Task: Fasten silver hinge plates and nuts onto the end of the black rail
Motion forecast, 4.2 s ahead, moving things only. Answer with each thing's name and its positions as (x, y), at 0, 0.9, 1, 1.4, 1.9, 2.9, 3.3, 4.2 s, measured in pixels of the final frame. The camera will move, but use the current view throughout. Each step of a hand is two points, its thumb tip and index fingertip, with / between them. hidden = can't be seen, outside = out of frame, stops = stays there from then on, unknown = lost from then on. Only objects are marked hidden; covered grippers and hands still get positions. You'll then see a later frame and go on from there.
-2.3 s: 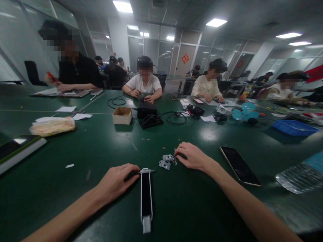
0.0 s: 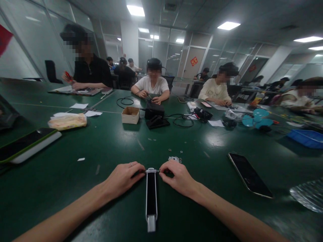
right hand: (161, 174)/(161, 174) (159, 175)/(156, 173) (159, 175)/(156, 173) (159, 175)/(156, 173) (158, 175)/(156, 172) (158, 173)/(157, 173) (158, 173)/(156, 173) (174, 163)/(174, 162)

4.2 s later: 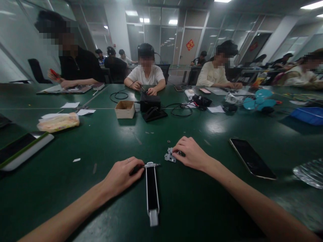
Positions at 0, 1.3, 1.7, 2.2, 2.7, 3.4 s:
silver hinge plates: (170, 155) hidden hidden hidden (194, 152) (194, 152)
small silver nut: hidden hidden hidden (154, 148) (136, 155) (133, 160)
left hand: (141, 169)/(144, 168) (141, 170)/(145, 167) (142, 171)/(144, 164) (136, 162)/(137, 155) (136, 160)/(134, 157) (132, 163)/(134, 160)
right hand: (173, 155)/(173, 154) (184, 145)/(181, 143) (173, 150)/(173, 151) (156, 150)/(156, 151) (136, 157)/(139, 159) (156, 155)/(156, 156)

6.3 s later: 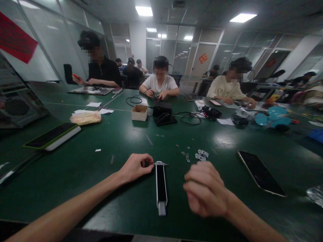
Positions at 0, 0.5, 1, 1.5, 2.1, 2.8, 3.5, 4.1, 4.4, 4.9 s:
small silver nut: hidden hidden (181, 152) hidden hidden (167, 163) (167, 162) (163, 171) (162, 171) (170, 162)
left hand: (152, 167)/(152, 165) (152, 166)/(153, 165) (151, 166)/(152, 166) (150, 167)/(152, 166) (150, 169)/(152, 166) (151, 167)/(153, 164) (151, 168)/(153, 163) (159, 175)/(161, 169) (159, 172)/(161, 169) (148, 162)/(150, 161)
right hand: (187, 191)/(182, 190) (183, 144)/(181, 145) (187, 155)/(184, 155) (183, 156)/(180, 158) (173, 159)/(167, 161) (171, 162)/(166, 163) (172, 163)/(166, 162) (164, 171)/(164, 168) (162, 172)/(163, 171) (172, 164)/(170, 163)

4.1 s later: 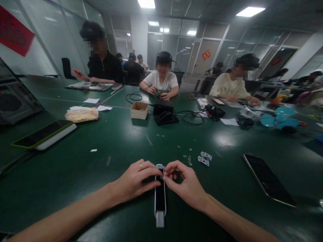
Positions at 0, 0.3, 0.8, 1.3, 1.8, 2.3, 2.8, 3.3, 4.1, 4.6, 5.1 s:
small silver nut: (164, 176) (162, 177) (171, 166) (168, 168) stops
left hand: (159, 181)/(161, 175) (159, 179)/(161, 175) (147, 166)/(150, 164) (149, 170)/(151, 168) (151, 169)/(153, 168) (151, 170)/(153, 168) (151, 171)/(153, 165) (152, 170)/(154, 168) stops
right hand: (164, 177)/(165, 174) (163, 178)/(163, 177) (173, 168)/(171, 167) (170, 170)/(168, 171) stops

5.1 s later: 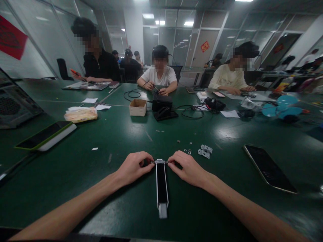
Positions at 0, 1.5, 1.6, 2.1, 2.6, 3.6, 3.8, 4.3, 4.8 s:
small silver nut: hidden hidden hidden hidden hidden (183, 153) (182, 152) (168, 160) (166, 162)
right hand: (170, 165)/(168, 165) (168, 164)/(166, 165) (169, 165)/(166, 164) (193, 147)/(189, 147) (186, 150)/(183, 150) (184, 153)/(185, 154) (184, 153)/(182, 153) (171, 161)/(165, 159) (169, 164)/(165, 162)

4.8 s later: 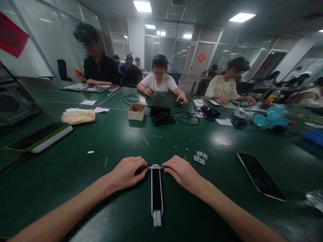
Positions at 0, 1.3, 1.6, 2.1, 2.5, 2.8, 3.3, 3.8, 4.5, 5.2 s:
right hand: (166, 169)/(162, 168) (163, 170)/(161, 169) (163, 170)/(162, 169) (166, 172)/(164, 164) (191, 157)/(188, 157) (187, 160)/(183, 160) (185, 159)/(183, 160) (187, 163)/(186, 161) (188, 166)/(190, 168) (175, 168)/(176, 169)

